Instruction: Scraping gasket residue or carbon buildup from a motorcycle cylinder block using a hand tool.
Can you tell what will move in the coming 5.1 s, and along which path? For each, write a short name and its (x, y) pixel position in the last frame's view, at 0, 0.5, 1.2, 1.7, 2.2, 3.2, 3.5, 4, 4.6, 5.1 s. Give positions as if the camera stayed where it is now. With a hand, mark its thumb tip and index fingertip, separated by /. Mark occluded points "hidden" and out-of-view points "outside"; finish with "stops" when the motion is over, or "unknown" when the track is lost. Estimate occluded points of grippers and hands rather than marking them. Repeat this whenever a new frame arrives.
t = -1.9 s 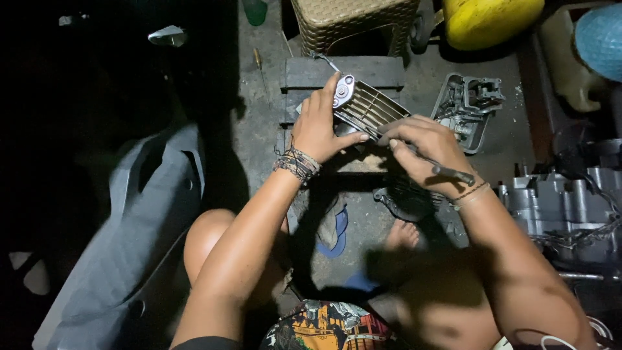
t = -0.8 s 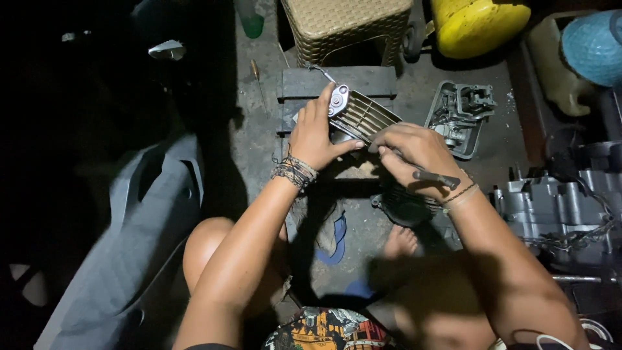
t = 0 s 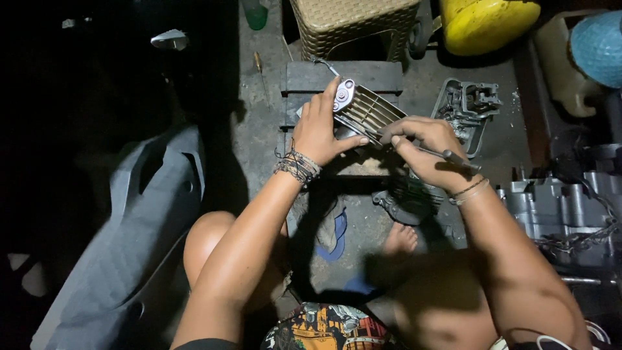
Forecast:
metal T-handle socket wrench: (429, 152) (420, 159) (426, 156) (410, 174) (412, 159) (402, 161) (408, 152) (413, 148) (418, 143) (407, 152)
right hand: (397, 138)/(388, 144) (388, 141)/(380, 145) (394, 140)/(387, 146) (381, 148)/(375, 145) (381, 138)/(371, 136) (376, 140)/(364, 139) (380, 134)/(368, 132) (380, 132)/(371, 128) (381, 128)/(371, 124) (381, 136)/(370, 136)

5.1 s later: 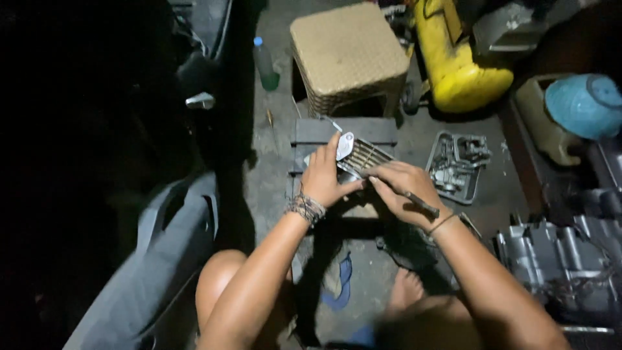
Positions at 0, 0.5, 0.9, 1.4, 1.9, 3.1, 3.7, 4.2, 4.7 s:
metal T-handle socket wrench: (401, 192) (401, 195) (399, 184) (431, 185) (418, 195) (423, 190) (410, 184) (409, 184) (399, 174)
right hand: (378, 178)/(368, 178) (373, 180)/(368, 176) (371, 171)/(363, 170) (397, 172)/(386, 169) (388, 179)/(378, 180) (399, 171)/(387, 167) (391, 171)/(378, 169) (386, 170)/(372, 169) (383, 160)/(361, 153)

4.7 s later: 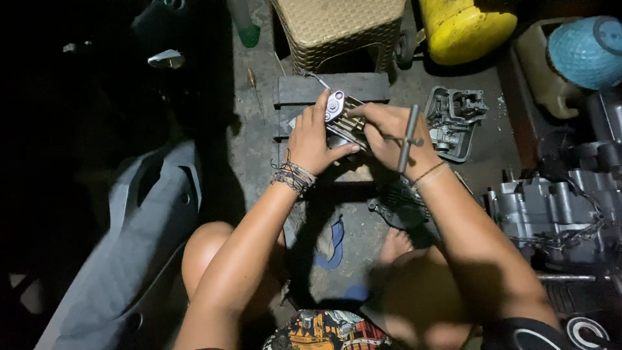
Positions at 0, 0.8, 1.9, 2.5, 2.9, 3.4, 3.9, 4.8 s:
metal T-handle socket wrench: (395, 138) (399, 129) (397, 135) (412, 135) (409, 131) (415, 136) (418, 136) (424, 133)
right hand: (377, 123)/(353, 116) (375, 116)/(359, 109) (363, 115)/(355, 103) (377, 114)/(367, 108) (376, 113)/(366, 109) (377, 111)/(369, 107) (378, 107)/(367, 99) (388, 104)/(372, 102)

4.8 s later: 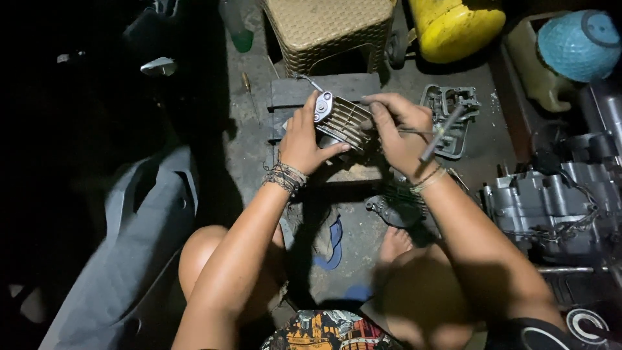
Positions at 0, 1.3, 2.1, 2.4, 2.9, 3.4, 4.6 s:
metal T-handle socket wrench: (413, 131) (404, 146) (404, 142) (408, 140) (401, 148) (412, 139) (412, 135)
right hand: (376, 105)/(361, 102) (369, 112)/(359, 113) (372, 111)/(360, 110) (380, 105)/(368, 106) (367, 115)/(358, 115) (381, 104)/(371, 106) (381, 99)/(372, 101)

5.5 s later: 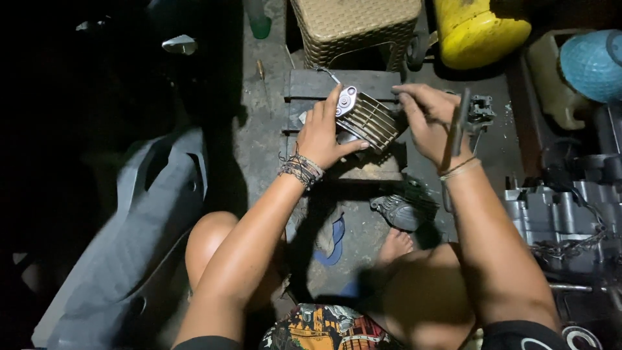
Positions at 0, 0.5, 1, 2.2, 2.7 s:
metal T-handle socket wrench: (440, 122) (446, 109) (458, 121) (386, 169) (377, 183)
left hand: (366, 142)/(337, 83) (367, 144)/(338, 84) (362, 144)/(338, 84) (324, 216)/(335, 195) (320, 201)/(317, 206)
right hand: (405, 93)/(395, 89) (408, 77)/(396, 71) (431, 83)/(424, 72) (377, 162)/(385, 158) (377, 174)/(390, 176)

